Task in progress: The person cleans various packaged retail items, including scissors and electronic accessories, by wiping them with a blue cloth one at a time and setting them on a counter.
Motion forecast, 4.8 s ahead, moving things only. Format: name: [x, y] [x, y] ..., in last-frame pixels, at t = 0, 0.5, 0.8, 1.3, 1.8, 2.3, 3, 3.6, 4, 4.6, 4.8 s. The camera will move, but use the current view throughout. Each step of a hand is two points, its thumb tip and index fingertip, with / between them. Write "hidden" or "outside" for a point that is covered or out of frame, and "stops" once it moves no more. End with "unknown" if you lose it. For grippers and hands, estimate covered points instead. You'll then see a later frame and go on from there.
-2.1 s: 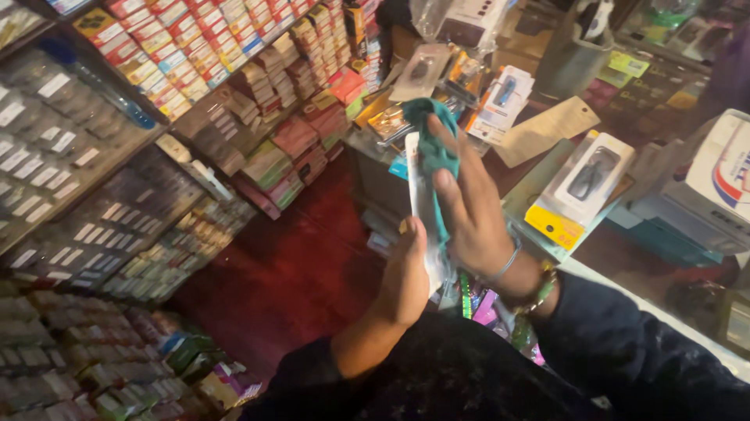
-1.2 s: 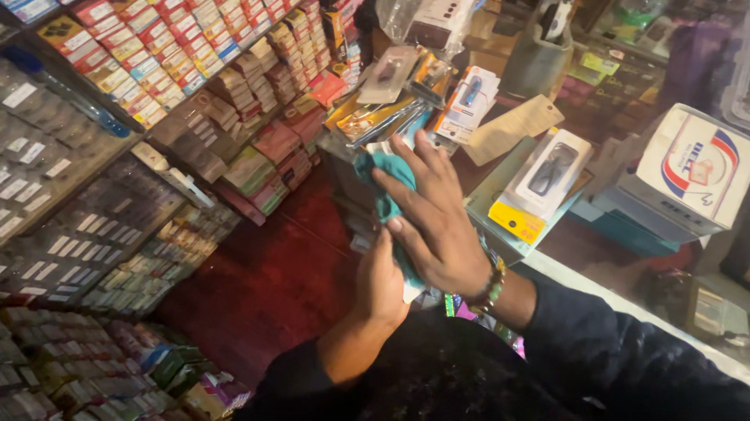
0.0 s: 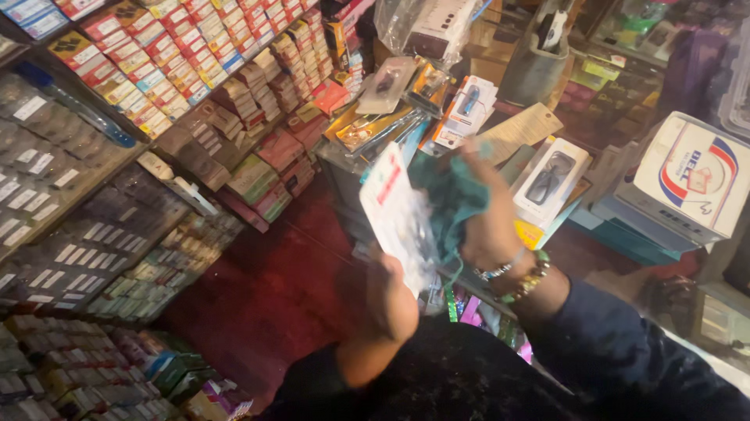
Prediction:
teal cleaning cloth: [449, 199] [404, 232] [428, 243] [417, 244] [443, 215] [472, 132] [537, 175] [565, 311] [549, 275] [561, 283] [568, 283]
white keychain blister pack with red stripe: [398, 219] [398, 216] [377, 204] [350, 205] [380, 194] [463, 228] [487, 194] [603, 208] [619, 247] stops
keychain pack with red top: [516, 132] [516, 132] [516, 132] [516, 132] [516, 132] [516, 132] [516, 132] [516, 132] [527, 134] [444, 161] [399, 176]
left hand: [382, 265]/[403, 219] [396, 253]/[404, 223] [344, 208]/[413, 187] [319, 214]/[356, 172] [353, 200]/[409, 162] [419, 194]/[464, 163] [455, 167]/[465, 168] [580, 127]/[578, 111] [530, 130]/[532, 128] [552, 66]/[531, 74] [470, 204]/[491, 185]
right hand: [465, 141]/[438, 164] [395, 253]/[394, 235] [441, 261]/[422, 237] [442, 262]/[413, 248] [486, 246]/[454, 221] [500, 233]/[489, 180] [535, 248]/[532, 196] [628, 329]/[588, 319] [607, 295]/[578, 289] [617, 281]/[590, 287] [621, 276]/[592, 284]

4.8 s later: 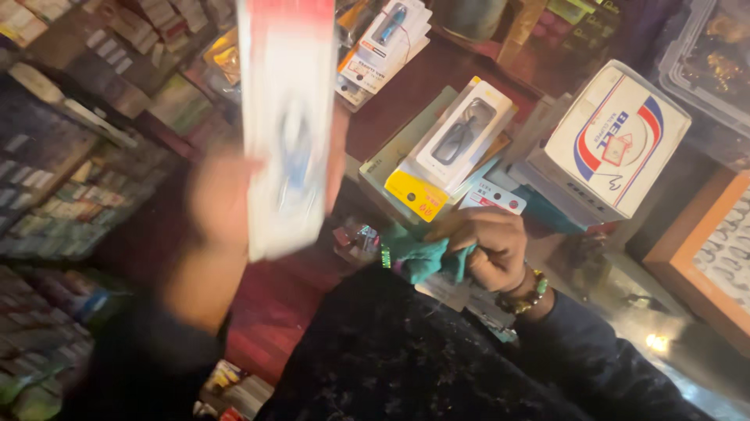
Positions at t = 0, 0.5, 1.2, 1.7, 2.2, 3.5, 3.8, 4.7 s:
teal cleaning cloth: [422, 254] [409, 257] [454, 247] [458, 217] [453, 221] [352, 148] [273, 236] [287, 273]
white keychain blister pack with red stripe: [486, 210] [486, 210] [470, 271] [431, 240] [407, 216] stops
keychain pack with red top: [287, 123] [376, 309] [391, 287] [364, 278] [333, 225] [348, 220] [318, 175] [293, 177]
yellow-white keychain pack: [452, 146] [452, 146] [452, 146] [426, 119] [410, 70] stops
pale green cardboard box: [422, 161] [422, 161] [422, 161] [404, 152] [388, 113] stops
left hand: [277, 171]/[321, 145] [346, 338]/[407, 313] [380, 320]/[424, 279] [340, 303]/[396, 265] [276, 221]/[339, 211] [258, 196]/[314, 190] [248, 177]/[287, 153] [205, 175]/[248, 138]
right hand: [467, 249]/[452, 253] [444, 249]/[439, 250] [452, 316]/[453, 284] [419, 261]/[442, 219] [451, 237]/[465, 207] [361, 150]/[359, 103] [302, 277]/[268, 227] [323, 280]/[280, 245]

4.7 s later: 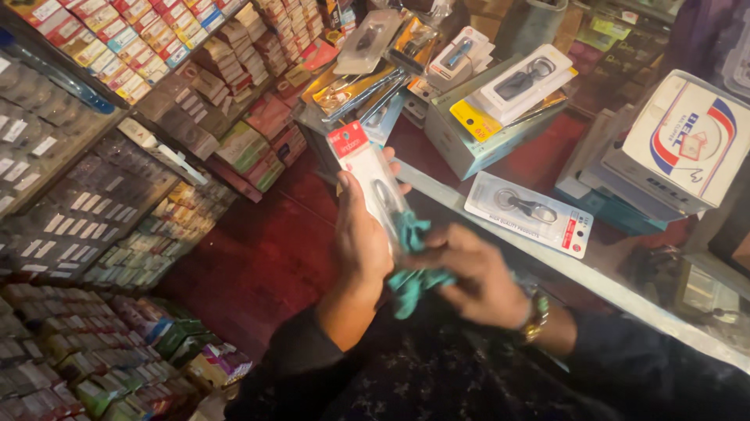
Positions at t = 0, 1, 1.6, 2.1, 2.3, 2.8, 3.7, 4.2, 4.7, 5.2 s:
teal cleaning cloth: [412, 269] [449, 279] [406, 185] [400, 236] [408, 220] [523, 269] [519, 299] [541, 164] [516, 162] [542, 156]
keychain pack with red top: [371, 193] [388, 201] [393, 191] [395, 190] [407, 197] [463, 203] [581, 203] [549, 214] stops
orange-white pack with blue nail clipper: [457, 55] [457, 55] [457, 55] [457, 55] [457, 55] [457, 55] [457, 55] [486, 43] [500, 28] [530, 87]
left hand: [339, 179]/[367, 149] [345, 167]/[366, 156] [382, 192]/[412, 168] [352, 177]/[391, 138] [365, 184]/[402, 152] [383, 189]/[432, 144] [523, 219]/[521, 205] [479, 49]/[479, 39] [490, 53]/[485, 21] [550, 74]/[497, 7]
right hand: [442, 278]/[412, 241] [477, 293]/[445, 268] [413, 266]/[402, 211] [416, 272]/[405, 255] [428, 249]/[413, 220] [542, 273]/[519, 253] [527, 258]/[520, 275] [566, 139]/[540, 131] [534, 153]/[525, 133] [565, 130]/[552, 85]

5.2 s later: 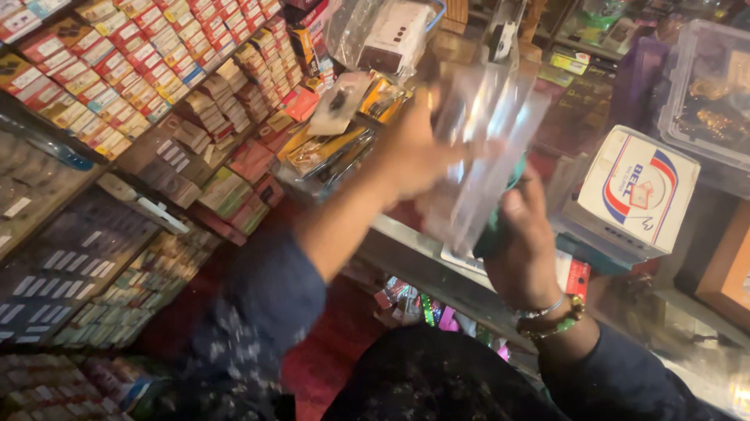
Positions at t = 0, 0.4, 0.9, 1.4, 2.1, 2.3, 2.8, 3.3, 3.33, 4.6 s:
teal cleaning cloth: [498, 222] hidden hidden hidden hidden hidden [432, 276] [421, 275] [432, 269] [454, 216]
orange-white pack with blue nail clipper: [486, 152] [447, 232] [437, 294] [448, 307] [476, 278] [454, 272] [376, 222] [402, 193] [404, 190] [471, 174]
orange-white pack with silver nail clipper: hidden hidden hidden hidden hidden hidden [402, 235] [426, 199] [427, 197] [414, 191]
yellow-white keychain pack: [476, 147] [476, 147] [476, 147] [476, 147] [476, 147] [476, 147] [476, 147] [512, 143] [524, 138] [524, 138]
pale green cardboard box: [454, 185] [454, 185] [454, 185] [454, 185] [454, 185] [454, 185] [454, 185] [484, 183] [495, 155] [495, 155]
thin red rubber band: hidden [451, 221] [433, 280] [408, 294] hidden hidden hidden hidden hidden hidden
left hand: [498, 149]/[449, 84] [420, 241]/[428, 214] [420, 296]/[401, 224] [369, 299]/[365, 300] [404, 112]/[415, 110] [420, 227]/[390, 179] [383, 213]/[382, 203] [409, 201]/[391, 194] [411, 201]/[392, 194] [449, 226]/[484, 220]
right hand: [514, 202]/[502, 155] [482, 232]/[451, 211] [458, 306]/[423, 270] [464, 333]/[441, 263] [497, 300]/[461, 271] [457, 295]/[448, 254] [421, 297]/[429, 262] [424, 297]/[428, 256] [428, 292]/[432, 252] [456, 245]/[459, 199]

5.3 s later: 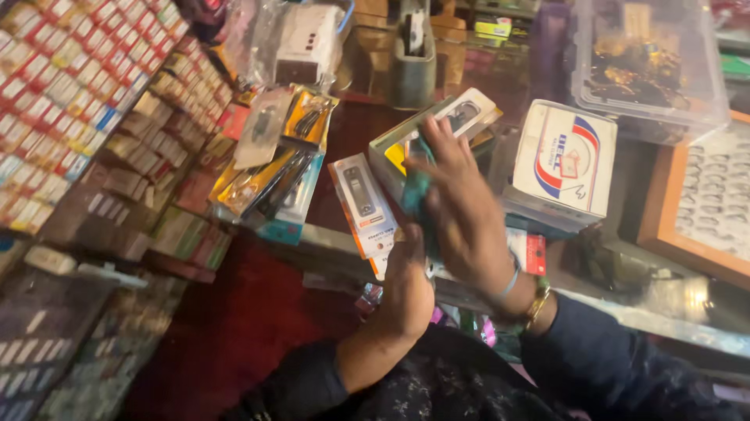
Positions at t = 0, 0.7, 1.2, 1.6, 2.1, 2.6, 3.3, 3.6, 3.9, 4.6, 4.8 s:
teal cleaning cloth: [417, 189] [416, 165] [393, 177] [424, 136] [430, 173] [465, 182] [514, 247] [561, 224] [496, 317] [505, 330] [408, 263]
orange-white pack with blue nail clipper: [402, 181] [412, 168] [386, 145] [395, 166] [400, 198] [452, 227] [525, 267] [556, 284] [502, 248] [449, 265] [423, 247]
left hand: [419, 240]/[434, 215] [402, 211]/[437, 204] [375, 188]/[415, 165] [388, 209]/[430, 201] [407, 238]/[419, 198] [445, 242]/[455, 223] [504, 284]/[502, 264] [525, 290]/[518, 254] [431, 247]/[473, 223] [394, 259]/[424, 219] [392, 246]/[432, 211]
right hand: [438, 184]/[432, 134] [407, 205]/[421, 158] [399, 209]/[406, 164] [421, 214]/[437, 161] [439, 221]/[445, 176] [462, 238]/[476, 183] [535, 269]/[533, 225] [551, 234]/[549, 195] [504, 344]/[480, 330] [523, 338]/[500, 315] [428, 305]/[422, 268]

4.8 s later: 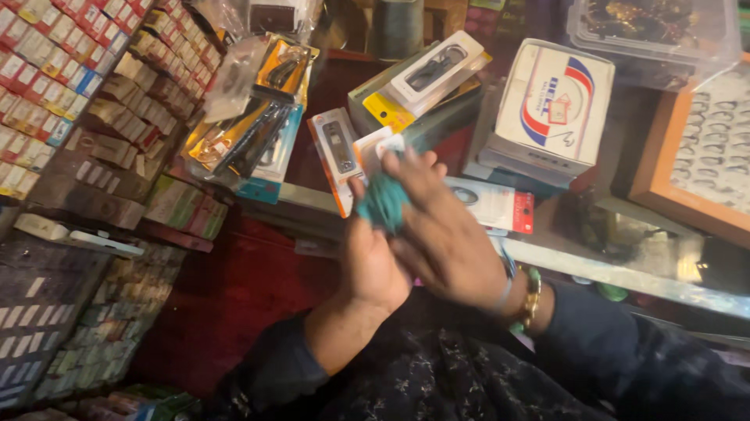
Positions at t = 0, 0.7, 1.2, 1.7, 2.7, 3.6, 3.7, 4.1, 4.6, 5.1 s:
teal cleaning cloth: [382, 202] [379, 199] [378, 212] [461, 248] [548, 266] [405, 233] [399, 209] [295, 106] [333, 137] [373, 124]
orange-white pack with blue nail clipper: [384, 170] [365, 181] [367, 156] [412, 184] [485, 204] [429, 193] stops
orange-white pack with silver nail clipper: [339, 154] [339, 154] [339, 154] [339, 154] [339, 154] [338, 142] [338, 151] [358, 207] [361, 217] [371, 204]
left hand: [364, 184]/[410, 151] [361, 188]/[400, 164] [349, 171]/[409, 150] [389, 184]/[438, 171] [436, 214]/[460, 230] [340, 176]/[270, 112] [327, 192]/[302, 126] [325, 240]/[318, 187] [325, 236]/[323, 195] [316, 235]/[317, 193]
right hand: [403, 246]/[395, 206] [378, 248]/[378, 199] [380, 250]/[387, 196] [466, 244]/[458, 205] [535, 225]/[527, 234] [390, 225]/[391, 216] [405, 201]/[398, 173] [314, 128]/[292, 94] [328, 192]/[315, 171] [387, 83]/[389, 116]

